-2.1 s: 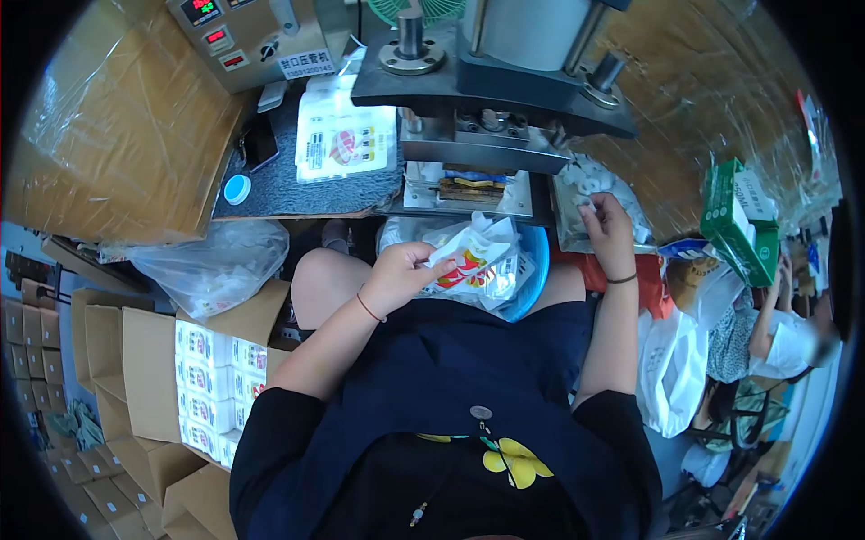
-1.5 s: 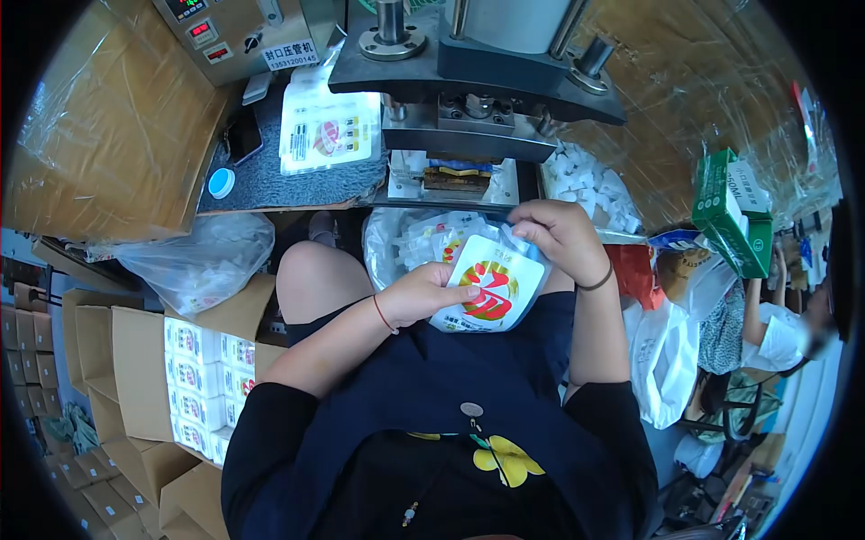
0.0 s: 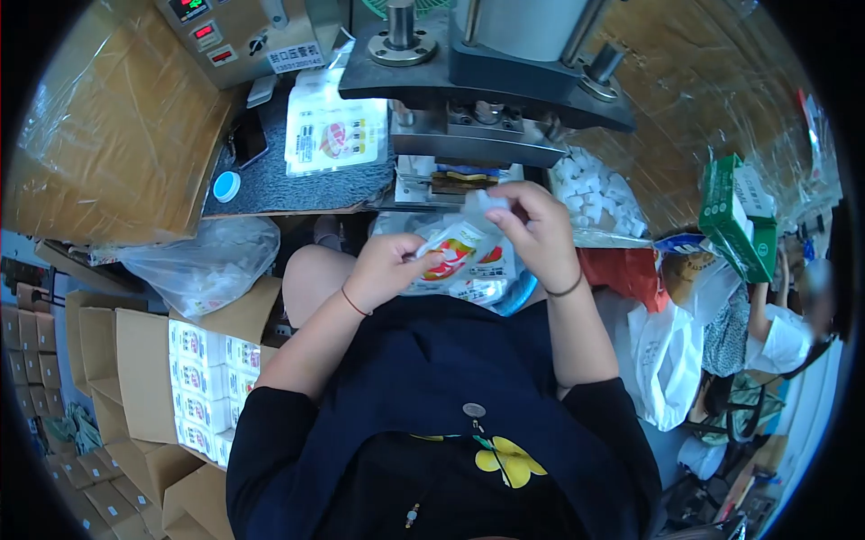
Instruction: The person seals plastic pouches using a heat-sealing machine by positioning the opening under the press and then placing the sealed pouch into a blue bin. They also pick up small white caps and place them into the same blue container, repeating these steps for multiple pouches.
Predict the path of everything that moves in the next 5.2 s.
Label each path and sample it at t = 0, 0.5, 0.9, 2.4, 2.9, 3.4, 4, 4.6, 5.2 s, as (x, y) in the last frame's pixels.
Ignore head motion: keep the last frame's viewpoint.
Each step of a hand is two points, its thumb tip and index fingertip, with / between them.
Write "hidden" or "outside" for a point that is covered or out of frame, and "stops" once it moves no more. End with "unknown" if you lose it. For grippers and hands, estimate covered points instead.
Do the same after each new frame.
white printed spout pouch: (450, 252) (483, 264) (467, 238) hidden hidden hidden hidden hidden hidden
white printed spout pouch: (335, 139) (335, 139) (330, 139) (466, 237) (464, 237) hidden hidden hidden hidden
white printed spout pouch: hidden hidden hidden (330, 136) (362, 197) (473, 277) (460, 234) stops
white printed spout pouch: hidden hidden hidden hidden (330, 127) (330, 127) (330, 127) (400, 217) (478, 258)
small white spout cap: hidden hidden hidden hidden (585, 202) (494, 220) hidden hidden hidden
small white spout cap: hidden hidden hidden hidden hidden hidden (545, 224) (492, 216) (490, 194)
left hand: (439, 258)/(432, 261) (474, 271)/(484, 260) (375, 158)/(359, 148) (445, 211)/(446, 206) (360, 217)/(356, 200) (465, 272)/(475, 274) (415, 182)/(407, 168) (386, 223)/(390, 222) (473, 260)/(484, 252)
right hand: (492, 211)/(496, 206) (563, 206)/(574, 189) (575, 228)/(576, 217) (574, 213)/(577, 192) (587, 203)/(584, 197) (504, 214)/(498, 210) (540, 227)/(540, 211) (494, 220)/(494, 213) (566, 196)/(565, 171)

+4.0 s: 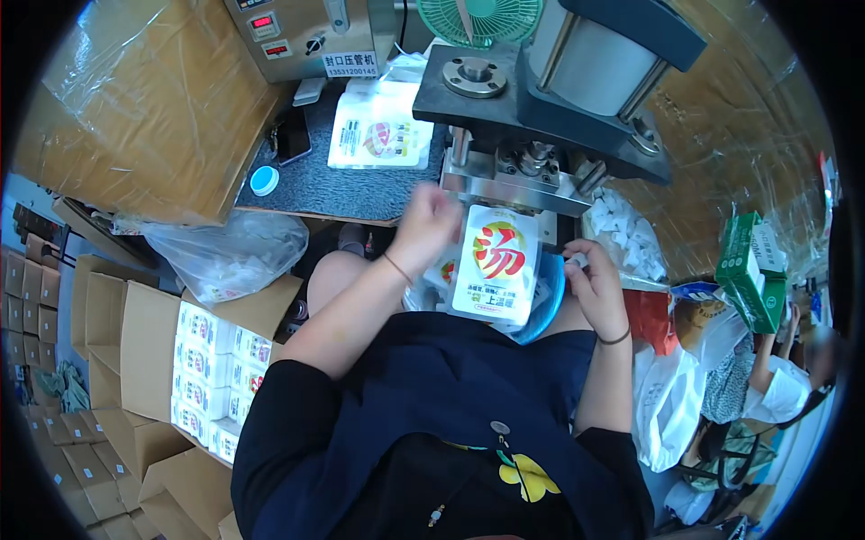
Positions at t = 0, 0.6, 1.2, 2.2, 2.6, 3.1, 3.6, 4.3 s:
white printed spout pouch: (380, 139) (439, 237) (509, 287) (505, 265) (505, 265) hidden hidden hidden
white printed spout pouch: hidden (381, 140) (381, 140) (468, 253) (516, 308) (495, 257) (481, 253) (481, 253)
white printed spout pouch: hidden hidden hidden (381, 138) (381, 138) (381, 138) (376, 153) (378, 224)
small white spout cap: (576, 262) (530, 249) (528, 227) (507, 208) hidden hidden hidden hidden
small white spout cap: hidden hidden hidden (563, 242) (536, 260) hidden hidden (492, 228)
left hand: (457, 206)/(451, 191) (425, 242)/(427, 241) (504, 288)/(514, 281) (452, 260)/(449, 259) (504, 302)/(510, 303) (466, 220)/(466, 215) (404, 128)/(389, 103) (375, 239)/(394, 214)
right hand: (570, 264)/(572, 248) (530, 253)/(531, 246) (597, 237)/(598, 212) (574, 241)/(576, 237) (544, 253)/(547, 250) (581, 262)/(593, 259) (597, 237)/(606, 221) (606, 257)/(596, 233)

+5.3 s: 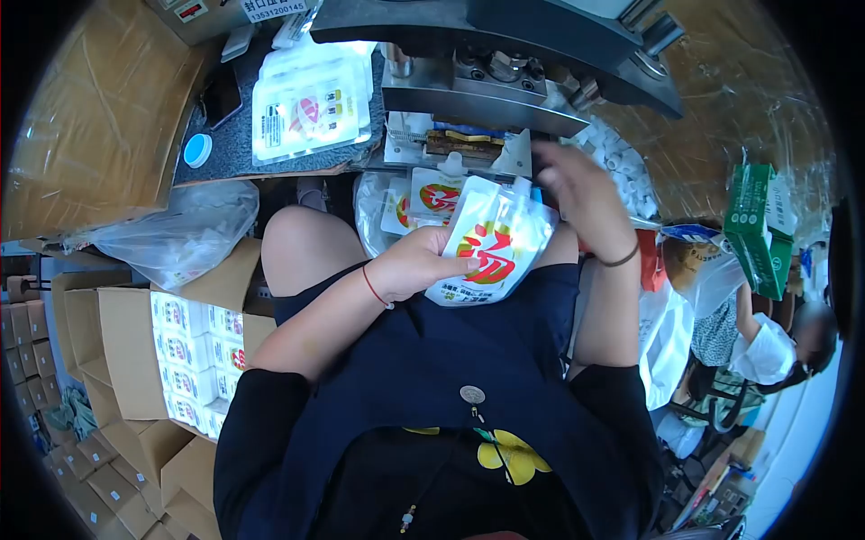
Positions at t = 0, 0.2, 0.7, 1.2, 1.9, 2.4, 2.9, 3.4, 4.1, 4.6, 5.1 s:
white printed spout pouch: (489, 246) (463, 212) (481, 193) (481, 193) (481, 193) (481, 193) (481, 193) (481, 193) (481, 193) hidden hidden
white printed spout pouch: (308, 117) (308, 117) (313, 123) (437, 206) (431, 229) (465, 237) (499, 263) (498, 235) (508, 235) (452, 186) (429, 190)
small white spout cap: (520, 189) (477, 139) (478, 146) (480, 152) hidden hidden hidden hidden hidden hidden hidden
small white spout cap: hidden hidden (593, 204) (595, 170) (596, 179) (524, 206) (535, 210) (522, 188) (537, 193) hidden hidden
left hand: (478, 258)/(489, 252) (461, 223)/(472, 208) (335, 151)/(332, 116) (425, 216)/(425, 211) (430, 229)/(434, 224) (458, 251)/(453, 248) (487, 259)/(499, 264) (488, 246)/(492, 251) (496, 249)/(506, 252) (454, 201)/(465, 191) (349, 153)/(340, 114)
right hand: (548, 169)/(545, 151) (576, 177)/(578, 170) (595, 212)/(593, 198) (591, 180)/(602, 169) (591, 185)/(596, 173) (532, 206)/(533, 204) (537, 195)/(548, 200) (539, 180)/(543, 184) (539, 189)/(548, 187) (581, 170)/(582, 147) (588, 162)/(591, 146)

